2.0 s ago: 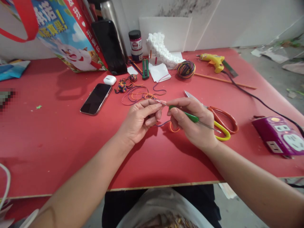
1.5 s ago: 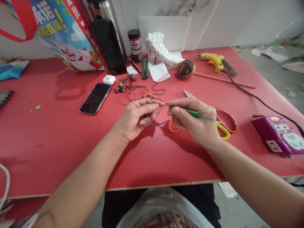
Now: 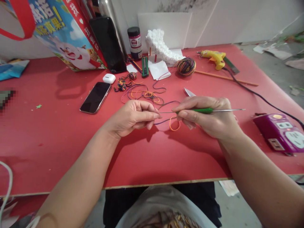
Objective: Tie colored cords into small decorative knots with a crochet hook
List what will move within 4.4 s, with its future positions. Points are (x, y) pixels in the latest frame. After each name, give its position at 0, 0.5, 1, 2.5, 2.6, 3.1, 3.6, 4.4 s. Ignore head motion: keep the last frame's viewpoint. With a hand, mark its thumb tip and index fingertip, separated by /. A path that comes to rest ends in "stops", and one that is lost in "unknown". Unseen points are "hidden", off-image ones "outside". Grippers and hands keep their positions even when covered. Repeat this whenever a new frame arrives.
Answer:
green-handled crochet hook: (197, 110) (197, 111) (196, 109) (199, 122) (197, 125) (198, 125) (196, 124) (201, 125)
purple and orange cord: (160, 113) (159, 117) (162, 119) (165, 114) (164, 115) (167, 112) stops
left hand: (163, 117)/(158, 119) (165, 123)/(158, 123) (170, 122)/(163, 126) (168, 117)/(172, 123) (169, 117)/(171, 125) (171, 113)/(171, 118) (172, 115)/(169, 117) (169, 101)/(173, 118)
right hand: (176, 113)/(175, 112) (178, 114)/(178, 115) (184, 111)/(179, 112) (171, 116)/(165, 113) (169, 118)/(161, 114) (172, 113)/(164, 113) stops

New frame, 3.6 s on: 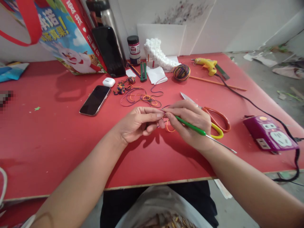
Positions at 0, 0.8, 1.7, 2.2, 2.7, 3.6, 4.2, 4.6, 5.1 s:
green-handled crochet hook: (190, 125) (194, 126) (170, 94) (177, 97) (172, 101) (186, 122) (183, 119) (183, 117) (178, 121)
purple and orange cord: (164, 114) (163, 112) (147, 117) (149, 114) (154, 116) (158, 116) (160, 111) stops
left hand: (168, 117)/(166, 119) (165, 104)/(170, 119) (148, 93)/(146, 102) (151, 95)/(149, 104) (151, 96)/(146, 105) (163, 105)/(156, 112) (164, 105)/(166, 104) (164, 104)/(164, 110) (166, 103)/(162, 113)
right hand: (169, 115)/(161, 115) (170, 114)/(162, 115) (151, 127)/(152, 103) (158, 116)/(158, 121) (174, 104)/(173, 109) (166, 114)/(161, 109) (167, 116)/(161, 110) (167, 113)/(163, 107) (162, 119)/(160, 103)

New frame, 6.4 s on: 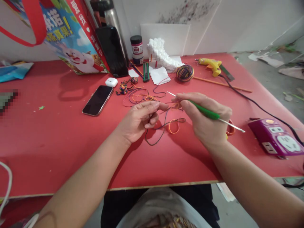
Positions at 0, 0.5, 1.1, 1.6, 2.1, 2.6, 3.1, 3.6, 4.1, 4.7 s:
green-handled crochet hook: (202, 109) (226, 98) (200, 119) (218, 95) (208, 108) (210, 104) (196, 110) stops
purple and orange cord: (169, 110) (173, 105) (161, 120) (172, 110) (169, 111) (170, 109) (166, 108) (167, 109) stops
left hand: (164, 103)/(166, 107) (166, 106)/(164, 115) (146, 88)/(156, 93) (172, 119)/(162, 131) (162, 101)/(167, 96) (174, 112)/(168, 118) (170, 107)/(168, 95) (173, 110)/(168, 92) (171, 111)/(168, 91) (171, 112)/(171, 91)
right hand: (181, 102)/(177, 98) (204, 86)/(199, 83) (180, 125)/(172, 123) (201, 85)/(194, 85) (189, 108)/(180, 107) (189, 99)/(183, 97) (174, 106)/(169, 103) (175, 107)/(171, 102) (175, 106)/(169, 102) (174, 105)/(169, 102)

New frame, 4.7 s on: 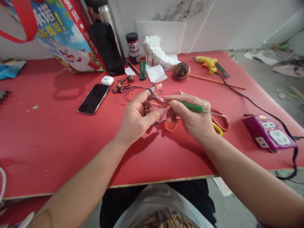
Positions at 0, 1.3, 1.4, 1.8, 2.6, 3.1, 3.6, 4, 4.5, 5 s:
green-handled crochet hook: (189, 106) (188, 112) (187, 112) (188, 113) (189, 114) (188, 114) (175, 117) (160, 99) (167, 108) (161, 119)
purple and orange cord: (164, 108) (161, 108) (160, 108) (159, 106) (162, 108) (165, 111) (159, 112) (146, 118) (145, 124) (146, 125)
left hand: (167, 110)/(166, 88) (162, 112)/(165, 94) (162, 109)/(165, 95) (162, 105)/(158, 94) (167, 110)/(166, 85) (169, 111)/(171, 91) (161, 94)/(163, 104) (141, 81)/(148, 86) (147, 84)/(153, 93) (153, 88)/(156, 96)
right hand: (169, 102)/(164, 99) (167, 107)/(161, 103) (166, 108)/(161, 103) (167, 108)/(161, 103) (167, 110)/(162, 104) (167, 111)/(163, 105) (157, 119)/(167, 96) (145, 123)/(150, 130) (147, 139)/(148, 143) (149, 139)/(153, 140)

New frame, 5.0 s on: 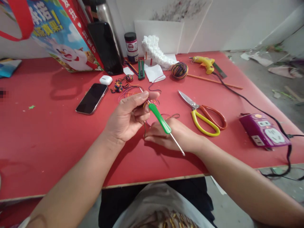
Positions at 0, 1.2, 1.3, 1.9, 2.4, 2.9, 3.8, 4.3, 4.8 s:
green-handled crochet hook: (160, 118) (175, 118) (175, 118) (160, 103) (159, 106) (181, 116) (187, 108) (196, 110) (194, 109)
purple and orange cord: (145, 124) (160, 115) (160, 114) (150, 118) (146, 119) (163, 111) (163, 113) (164, 117) (162, 116)
left hand: (152, 88)/(155, 96) (169, 103)/(165, 81) (169, 104)/(168, 86) (146, 81)/(151, 86) (150, 89)/(153, 93) (170, 107)/(173, 99) (168, 114)/(176, 101) (166, 118)/(176, 105) (164, 118)/(170, 103)
right hand: (148, 139)/(152, 140) (162, 117)/(160, 110) (163, 117)/(160, 111) (141, 124)/(141, 121) (144, 132)/(144, 121) (166, 115)/(168, 110) (174, 103)/(171, 107) (178, 108)/(179, 114) (175, 108)/(177, 114)

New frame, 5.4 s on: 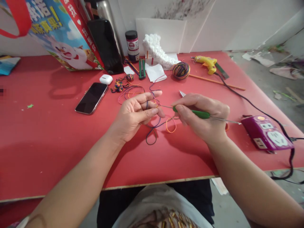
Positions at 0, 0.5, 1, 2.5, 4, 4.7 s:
green-handled crochet hook: (192, 112) (185, 117) (178, 122) (193, 111) (185, 109) (183, 105)
left hand: (166, 110)/(163, 94) (165, 107)/(164, 96) (165, 105)/(163, 93) (159, 120)/(168, 113) (159, 109)/(167, 101) (167, 97)/(168, 105)
right hand: (176, 108)/(172, 112) (169, 114)/(164, 113) (166, 115)/(161, 109) (173, 109)/(176, 116) (173, 100)/(170, 106) (165, 106)/(169, 103)

